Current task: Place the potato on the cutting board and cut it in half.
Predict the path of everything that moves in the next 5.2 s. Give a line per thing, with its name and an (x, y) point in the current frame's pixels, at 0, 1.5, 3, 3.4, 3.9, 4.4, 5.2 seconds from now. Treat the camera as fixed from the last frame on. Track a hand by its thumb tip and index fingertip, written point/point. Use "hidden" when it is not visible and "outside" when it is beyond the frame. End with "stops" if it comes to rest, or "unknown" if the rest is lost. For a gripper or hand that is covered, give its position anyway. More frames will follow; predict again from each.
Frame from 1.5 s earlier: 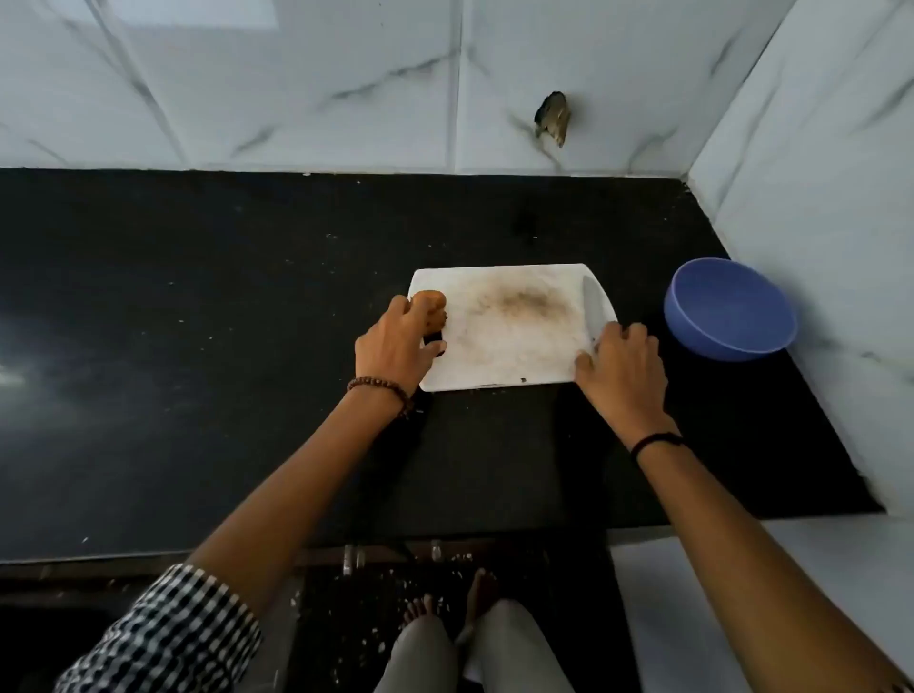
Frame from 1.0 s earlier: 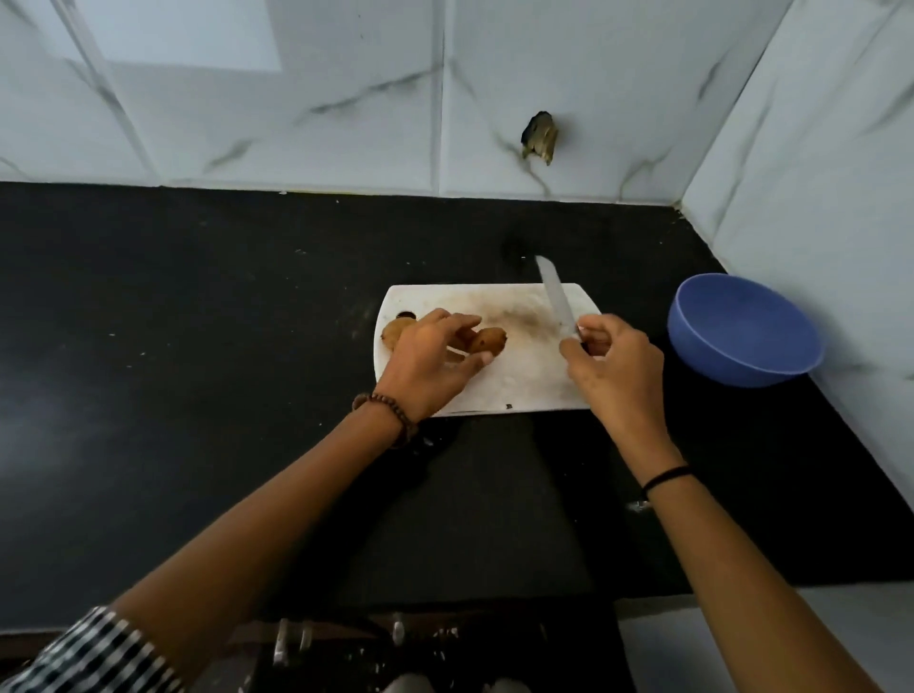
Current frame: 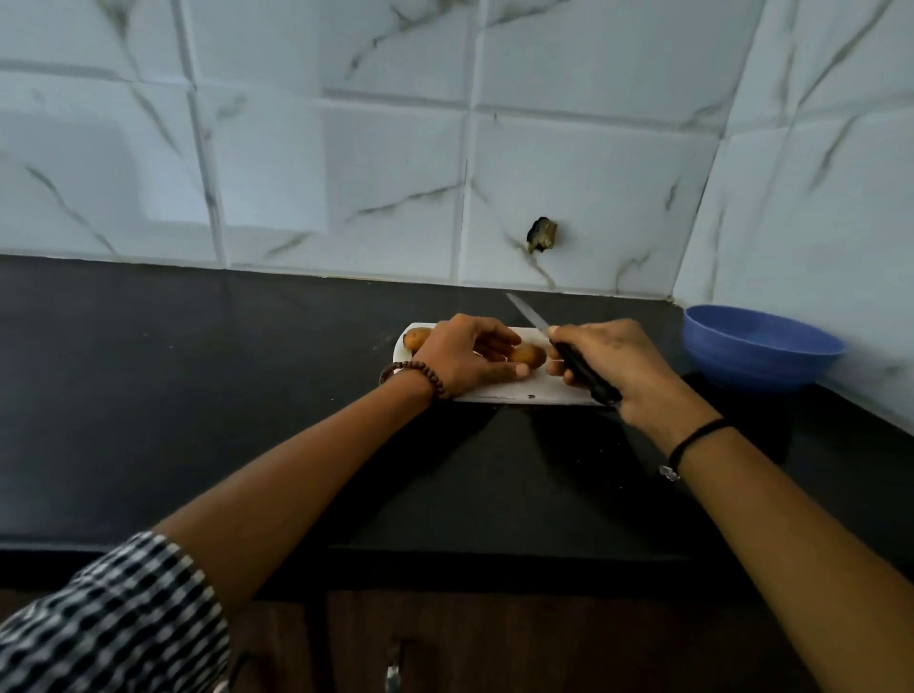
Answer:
kitchen knife with black handle: (561, 347) (556, 349) (541, 350) (575, 382) (637, 358) (605, 365) (584, 353)
small brown potato: (526, 356) (536, 359) (528, 361) (532, 361) (536, 359) (535, 357) (522, 327)
potato half: hidden hidden hidden hidden hidden (544, 360) (555, 340)
left hand: (525, 371)/(516, 342) (536, 366)/(537, 351) (533, 368)/(525, 353) (535, 369)/(523, 355) (536, 367)/(526, 340) (515, 361)/(528, 335) (529, 328)/(516, 314)
right hand: (548, 330)/(545, 351) (557, 354)/(565, 368) (549, 362)/(556, 359) (584, 395)/(593, 400) (648, 357)/(635, 366) (601, 377)/(620, 382) (539, 344)/(556, 318)

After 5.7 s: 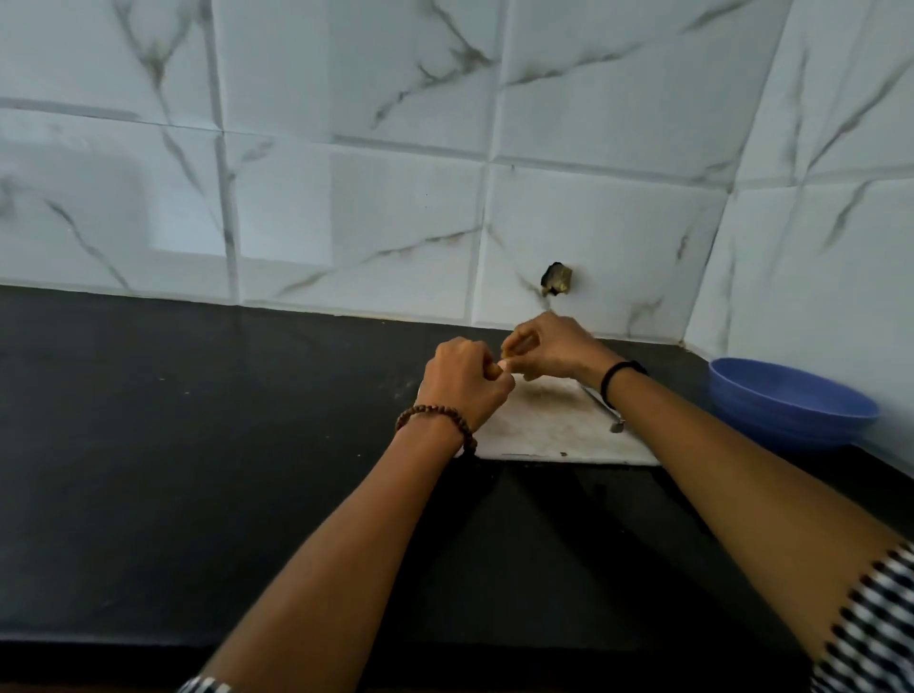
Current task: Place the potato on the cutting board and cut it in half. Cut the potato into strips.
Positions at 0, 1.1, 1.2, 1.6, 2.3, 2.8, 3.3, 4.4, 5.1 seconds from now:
kitchen knife with black handle: (600, 400) (640, 424) (641, 425) (610, 418) (584, 405) (594, 435) (652, 465) (573, 346) (523, 348)
small brown potato: (496, 369) (533, 416) (540, 418) (565, 420) stops
cut potato slice: hidden hidden hidden hidden hidden hidden hidden (551, 376) (529, 372)
left hand: (503, 372)/(487, 381) (542, 394)/(531, 413) (547, 425)/(540, 417) (573, 425)/(558, 410) (572, 416)/(559, 409) (564, 417)/(557, 410) (571, 418)/(562, 399) (584, 430)/(560, 418) (582, 424)/(558, 415)
right hand: (502, 369)/(504, 356) (643, 436)/(662, 442) (647, 441)/(662, 448) (610, 412)/(613, 417) (586, 407)/(596, 425) (592, 436)/(605, 451) (658, 461)/(676, 501) (562, 375)/(569, 368) (517, 371)/(530, 367)

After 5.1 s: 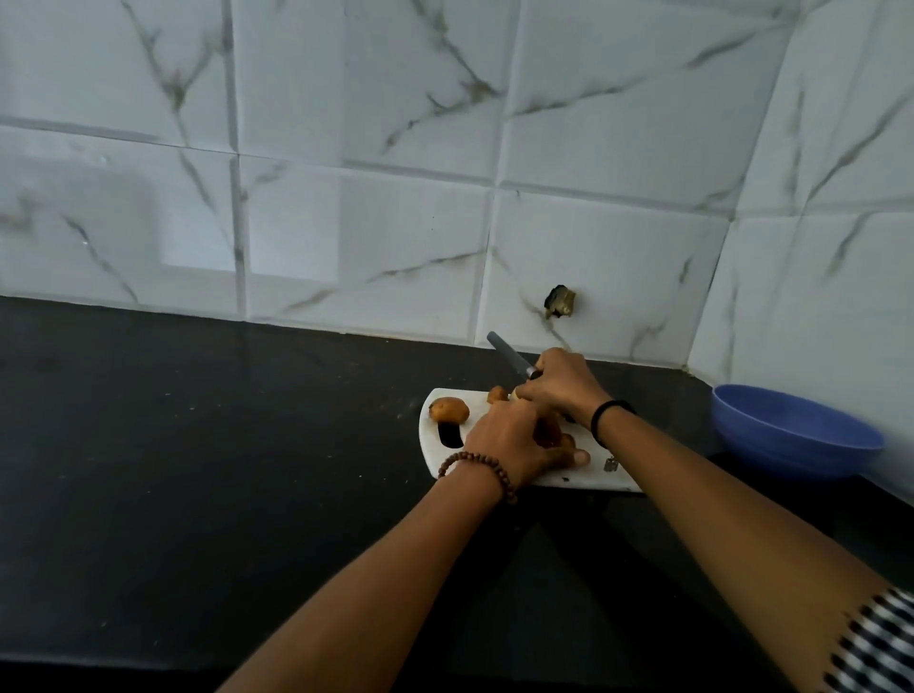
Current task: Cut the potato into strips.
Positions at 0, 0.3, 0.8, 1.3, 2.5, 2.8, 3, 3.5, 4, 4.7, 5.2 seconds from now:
kitchen knife with black handle: (526, 370) (560, 383) (603, 447) (596, 438) (606, 480) (651, 507) (675, 477) (578, 417) (526, 378) (607, 434) (618, 458)
small brown potato: (566, 443) (564, 448) (568, 450) (568, 450) (565, 448) (566, 448) (566, 447) (546, 434) (550, 439) (556, 447) (571, 453)
cut potato slice: hidden hidden hidden hidden hidden hidden (570, 450) (575, 444) (517, 395) hidden hidden
left hand: (584, 449)/(560, 439) (571, 448)/(561, 436) (573, 449)/(562, 438) (571, 451)/(564, 441) (566, 446)/(556, 437) (568, 445)/(563, 431) (555, 439)/(551, 430) (542, 427)/(545, 417) (560, 431)/(563, 420) (563, 441)/(548, 431) (570, 449)/(557, 441)
right hand: (519, 393)/(532, 389) (555, 390)/(565, 404) (606, 447)/(594, 416) (596, 436)/(587, 416) (606, 488)/(605, 484) (655, 514)/(642, 508) (665, 487)/(655, 454) (572, 444)/(587, 455) (523, 399)/(535, 401) (604, 434)/(604, 449) (618, 459)/(612, 445)

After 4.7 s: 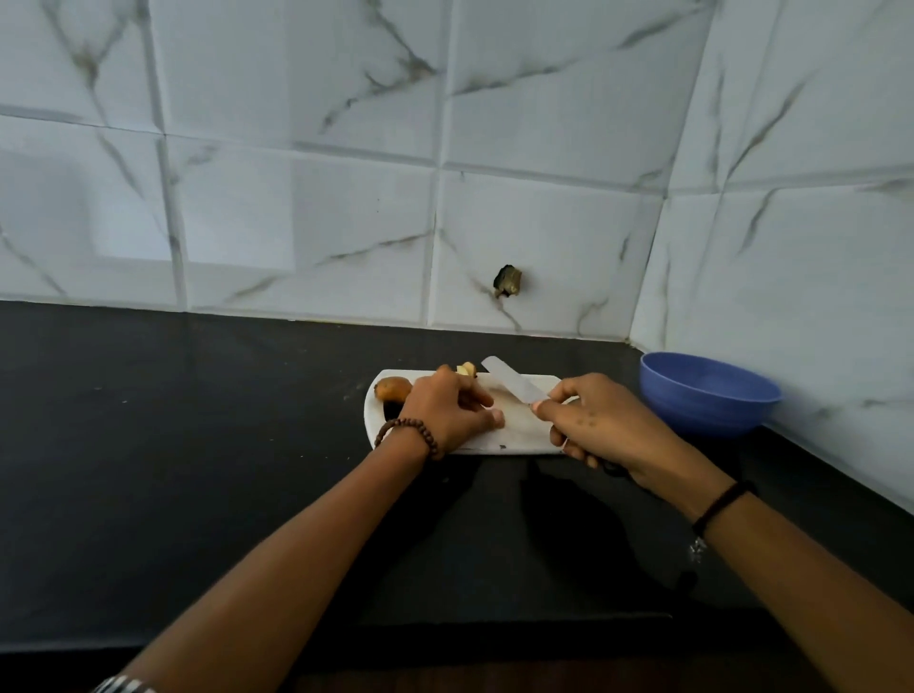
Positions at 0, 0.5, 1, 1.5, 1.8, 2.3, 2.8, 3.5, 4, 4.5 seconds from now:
kitchen knife with black handle: (540, 402) (550, 423) (531, 420) (556, 453) (596, 444) (530, 426) (548, 458) (533, 386) (527, 382) (586, 381)
small brown potato: (494, 417) (509, 422) (510, 422) (507, 422) (508, 424) (505, 424) (502, 422) (506, 424) (521, 419) (585, 414)
left hand: (502, 412)/(490, 404) (509, 419)/(498, 412) (507, 416)/(503, 414) (507, 416)/(497, 413) (501, 417)/(494, 414) (498, 418)/(492, 415) (499, 418)/(491, 415) (466, 381)/(485, 388) (466, 369)/(478, 379) (460, 372)/(472, 381)
right hand: (536, 402)/(538, 416) (548, 424)/(545, 412) (530, 418)/(522, 400) (557, 467)/(560, 464) (592, 455)/(575, 425) (532, 434)/(536, 435) (548, 475)/(561, 474) (504, 410)/(533, 406) (518, 415)/(531, 405) (561, 397)/(585, 400)

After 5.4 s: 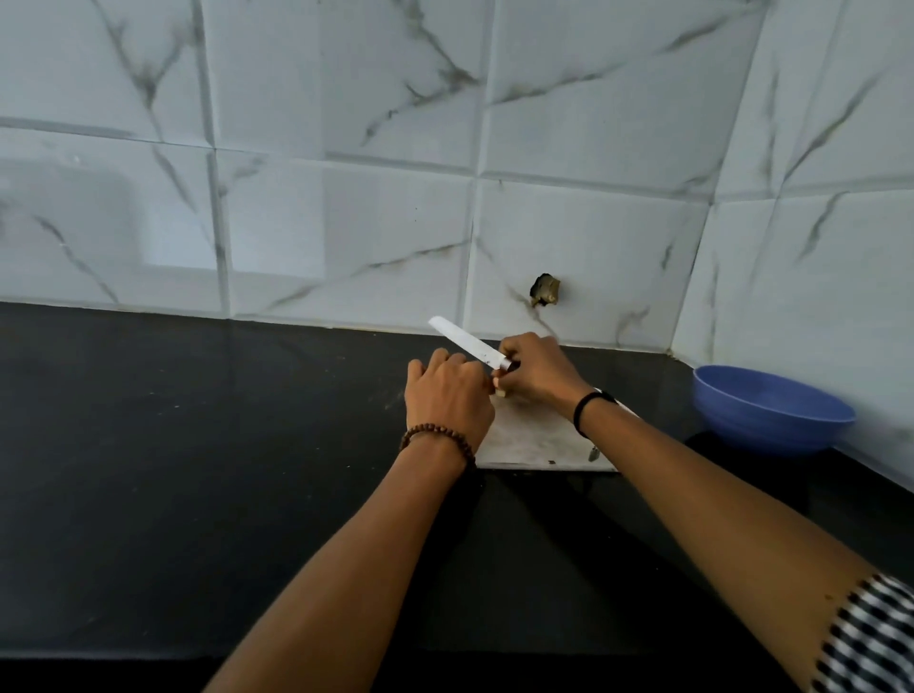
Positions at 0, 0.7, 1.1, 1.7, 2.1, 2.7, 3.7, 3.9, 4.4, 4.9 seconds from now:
kitchen knife with black handle: (497, 360) (568, 388) (578, 389) (580, 416) (568, 421) (582, 452) (645, 447) (643, 441) (623, 456) (597, 447)
cut potato slice: (497, 389) (544, 424) (545, 425) (547, 423) (546, 425) (544, 425) (551, 427) (558, 425) (573, 436) (568, 436)
left hand: (477, 375)/(484, 373) (542, 430)/(528, 408) (532, 411)/(532, 400) (550, 424)/(540, 417) (546, 422)/(538, 413) (540, 420)/(535, 417) (558, 425)/(564, 411) (559, 424)/(563, 409) (571, 440)/(565, 427) (562, 436)/(558, 429)
right hand: (505, 388)/(498, 380) (535, 413)/(562, 407) (553, 392)/(569, 401) (579, 419)/(568, 396) (568, 431)/(564, 427) (585, 461)/(588, 465) (643, 450)/(628, 414) (642, 447)/(630, 408) (619, 460)/(610, 421) (597, 453)/(592, 439)

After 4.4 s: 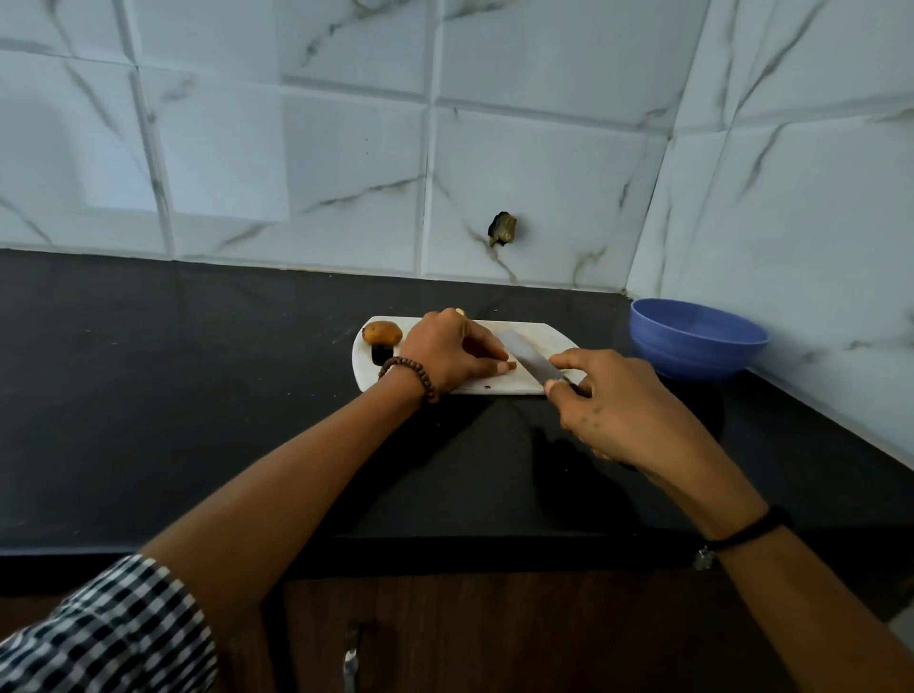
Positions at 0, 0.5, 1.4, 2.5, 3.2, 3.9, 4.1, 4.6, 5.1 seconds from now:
kitchen knife with black handle: (550, 377) (527, 370) (551, 385) (568, 402) (603, 381) (519, 368) (510, 361) (543, 393) (524, 382)
cut potato slice: (458, 312) (458, 312) (458, 312) hidden (486, 351) (489, 359) stops
cut potato slice: (510, 363) (505, 364) (504, 355) (553, 362) (553, 362) (553, 362) (553, 362) (553, 362) hidden
left hand: (508, 367)/(503, 356) (500, 364)/(497, 358) (500, 363)/(499, 357) (519, 342)/(509, 338) (482, 348)/(485, 346) (488, 352)/(485, 350) (489, 353)/(482, 351) (487, 350)/(476, 352) (476, 345)/(472, 355)
right hand: (544, 380)/(541, 347) (525, 375)/(524, 364) (545, 391)/(546, 377) (569, 407)/(555, 371) (598, 380)/(586, 390) (512, 370)/(522, 366) (513, 374)/(518, 368) (543, 400)/(548, 401) (522, 381)/(531, 384)

